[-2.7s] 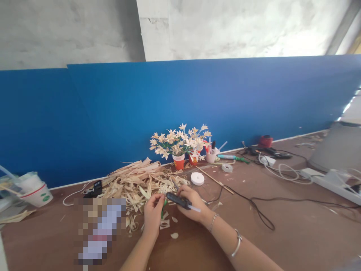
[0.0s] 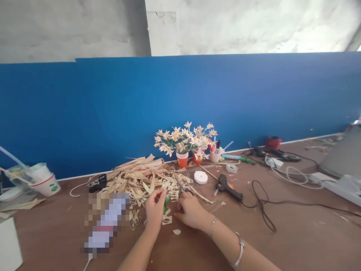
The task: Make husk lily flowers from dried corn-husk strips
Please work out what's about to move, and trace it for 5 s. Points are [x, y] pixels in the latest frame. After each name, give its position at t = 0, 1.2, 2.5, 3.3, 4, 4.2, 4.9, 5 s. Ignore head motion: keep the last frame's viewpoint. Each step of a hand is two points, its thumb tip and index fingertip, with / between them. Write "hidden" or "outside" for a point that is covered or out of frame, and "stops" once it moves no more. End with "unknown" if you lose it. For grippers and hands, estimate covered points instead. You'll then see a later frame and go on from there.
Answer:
husk flower with green stem: [166, 198] [173, 197] stops
corn-husk petal: [176, 215] [176, 197] [178, 195] hidden hidden hidden hidden hidden
left hand: [165, 192]/[165, 193] [172, 196]/[173, 199] [173, 197]/[174, 199] [172, 201]/[172, 197] [172, 198]/[174, 198] stops
right hand: [177, 215]/[178, 214] [179, 195]/[175, 197] [181, 192]/[179, 189] [180, 194]/[181, 200] [178, 195]/[180, 199] [178, 194]/[180, 199] [173, 200]/[177, 206] [175, 197]/[178, 203]

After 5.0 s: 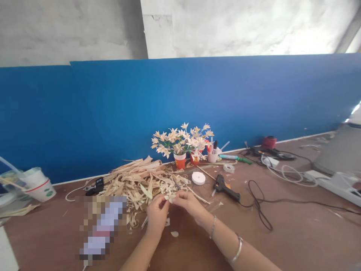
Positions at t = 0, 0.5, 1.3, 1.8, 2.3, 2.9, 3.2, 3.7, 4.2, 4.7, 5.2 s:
husk flower with green stem: [170, 199] [176, 203] [177, 205] [177, 205] [176, 203] [175, 199] stops
left hand: [168, 200]/[171, 201] [174, 204]/[177, 208] [175, 206]/[178, 211] [174, 206]/[177, 211] [174, 205]/[176, 210] [179, 204]/[176, 205] stops
right hand: [172, 199]/[176, 205] [177, 198]/[178, 201] [177, 199]/[181, 204] [176, 199]/[180, 204] [176, 196]/[178, 201] [179, 196]/[181, 200] [180, 195]/[181, 199] [179, 195]/[181, 199] [177, 197]/[180, 202] stops

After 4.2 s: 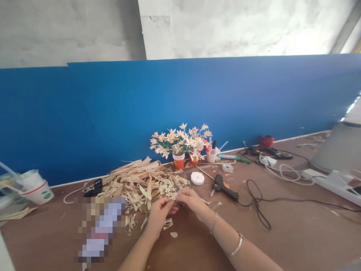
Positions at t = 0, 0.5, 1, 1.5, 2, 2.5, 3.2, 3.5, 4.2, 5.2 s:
black hot glue gun: [222, 187] [222, 187] [222, 187] [222, 187] [219, 182] [215, 173] [180, 200] stops
husk flower with green stem: [174, 199] [174, 199] [174, 199] [170, 199] [168, 198] [167, 198] stops
left hand: [176, 200]/[176, 203] [177, 203]/[175, 205] [177, 202]/[175, 205] [173, 199]/[172, 202] [170, 196]/[169, 201] [169, 196]/[168, 200] stops
right hand: [176, 197]/[180, 203] [176, 199]/[179, 201] [177, 199]/[178, 201] [189, 185]/[189, 188] [225, 186]/[226, 180] [214, 177]/[214, 173] [184, 203]/[181, 201] stops

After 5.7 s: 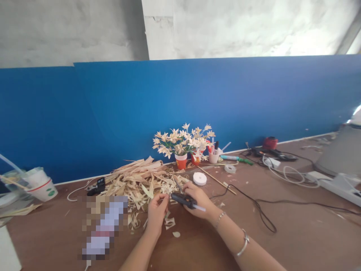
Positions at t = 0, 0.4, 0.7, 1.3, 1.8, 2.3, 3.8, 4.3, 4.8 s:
black hot glue gun: [184, 200] [184, 201] [188, 196] [218, 183] [222, 186] stops
husk flower with green stem: [168, 196] [168, 201] [166, 198] [164, 205] [164, 206] [165, 205] [174, 200] stops
corn-husk petal: [176, 234] [176, 234] [176, 234] [176, 234] [175, 236] [174, 224] [176, 199] [176, 199] hidden
left hand: [170, 194]/[169, 199] [173, 200]/[173, 203] [168, 195]/[167, 196] [163, 193]/[163, 194] [164, 193]/[164, 195] [165, 193]/[165, 195] [177, 199]/[176, 203] stops
right hand: [187, 204]/[186, 202] [186, 203]/[184, 200] [193, 199]/[190, 195] [226, 185]/[226, 181] [180, 235]/[178, 238] [181, 224]/[173, 227] [181, 199]/[177, 201] [181, 199]/[176, 201] [180, 198]/[178, 195]

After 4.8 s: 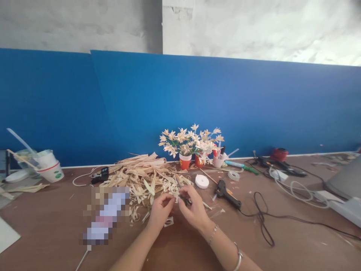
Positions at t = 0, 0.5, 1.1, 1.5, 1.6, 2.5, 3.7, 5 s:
right hand: [181, 198]/[179, 195] [180, 197]/[183, 203] [179, 198]/[183, 204] [179, 199]/[183, 204] [180, 199]/[182, 202] [177, 202]/[178, 207] [179, 197]/[180, 201] [178, 201]/[181, 204]

